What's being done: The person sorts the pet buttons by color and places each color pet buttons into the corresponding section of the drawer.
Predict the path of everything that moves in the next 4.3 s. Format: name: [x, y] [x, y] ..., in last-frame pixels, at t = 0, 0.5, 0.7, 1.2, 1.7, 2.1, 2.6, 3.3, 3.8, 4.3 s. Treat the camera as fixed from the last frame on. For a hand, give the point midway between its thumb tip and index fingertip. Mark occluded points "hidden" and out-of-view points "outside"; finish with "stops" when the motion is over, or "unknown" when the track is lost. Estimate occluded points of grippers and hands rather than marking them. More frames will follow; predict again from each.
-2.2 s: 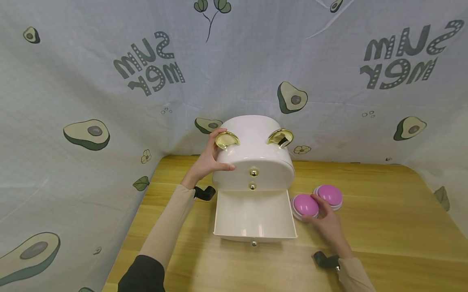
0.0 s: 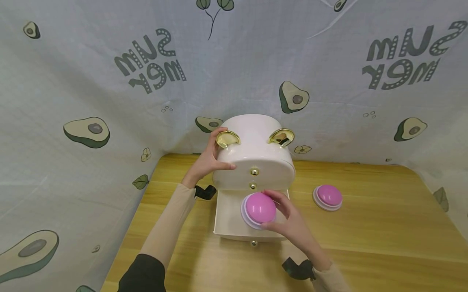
pink pet button with white base: [259, 209] [242, 211] [239, 213] [236, 215] [234, 216] [255, 223] stops
right hand: [271, 209] [253, 211] [249, 212] [244, 214] [242, 216] [247, 212] [257, 209] [285, 202] [299, 199] [318, 196]

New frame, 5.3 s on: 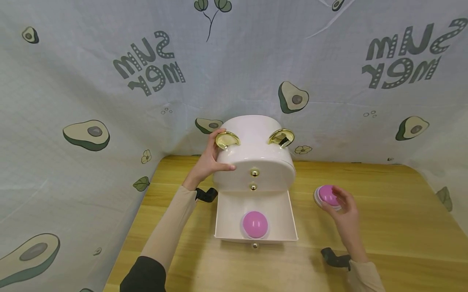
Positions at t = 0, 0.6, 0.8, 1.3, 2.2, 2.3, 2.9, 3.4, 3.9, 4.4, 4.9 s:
pink pet button with white base: [329, 197] [330, 197] [329, 197] [330, 197] [330, 197] [330, 197] [329, 197] [326, 193] [321, 193] [309, 198] [297, 202]
right hand: [338, 195] [345, 196] [345, 195] [343, 195] [343, 195] [344, 195] [343, 193] [340, 192] [335, 193] [323, 196] [311, 201]

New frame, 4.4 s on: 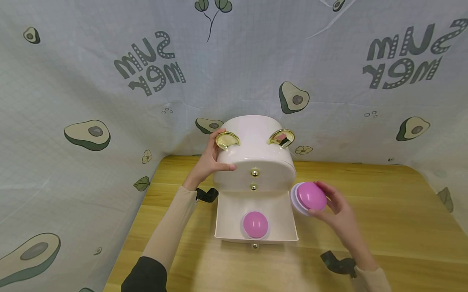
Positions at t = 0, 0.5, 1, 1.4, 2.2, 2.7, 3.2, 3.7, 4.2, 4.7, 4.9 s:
pink pet button with white base: [309, 198] [297, 202] [281, 207] [263, 211] [238, 216] [232, 219] [232, 219] [236, 217] [238, 213] stops
right hand: [323, 197] [311, 201] [294, 206] [276, 211] [249, 217] [240, 218] [241, 219] [247, 216] [253, 214] [275, 211] [281, 214]

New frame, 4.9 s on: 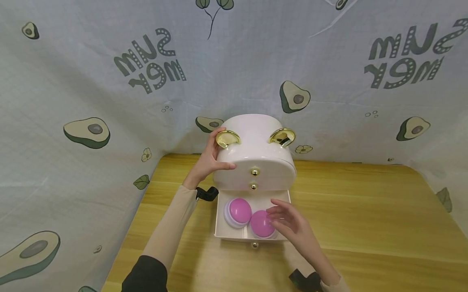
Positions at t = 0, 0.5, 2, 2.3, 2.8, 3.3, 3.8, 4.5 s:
white drawer with gold knob: [255, 217] [255, 217] [255, 216] [254, 213] [254, 208] [253, 206] [253, 204] [253, 200]
right hand: [282, 213] [274, 247] [264, 255] [264, 248] [262, 238] [261, 233] [260, 227] [259, 216]

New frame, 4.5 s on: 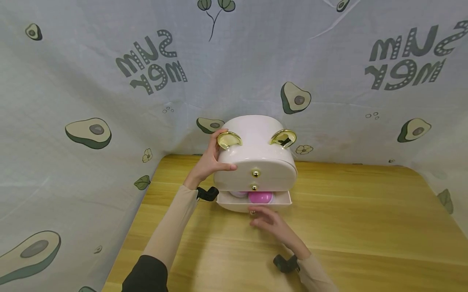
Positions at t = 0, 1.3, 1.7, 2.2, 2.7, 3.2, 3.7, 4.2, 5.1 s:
right hand: [260, 217] [259, 213] [259, 212] [259, 209] [258, 206] stops

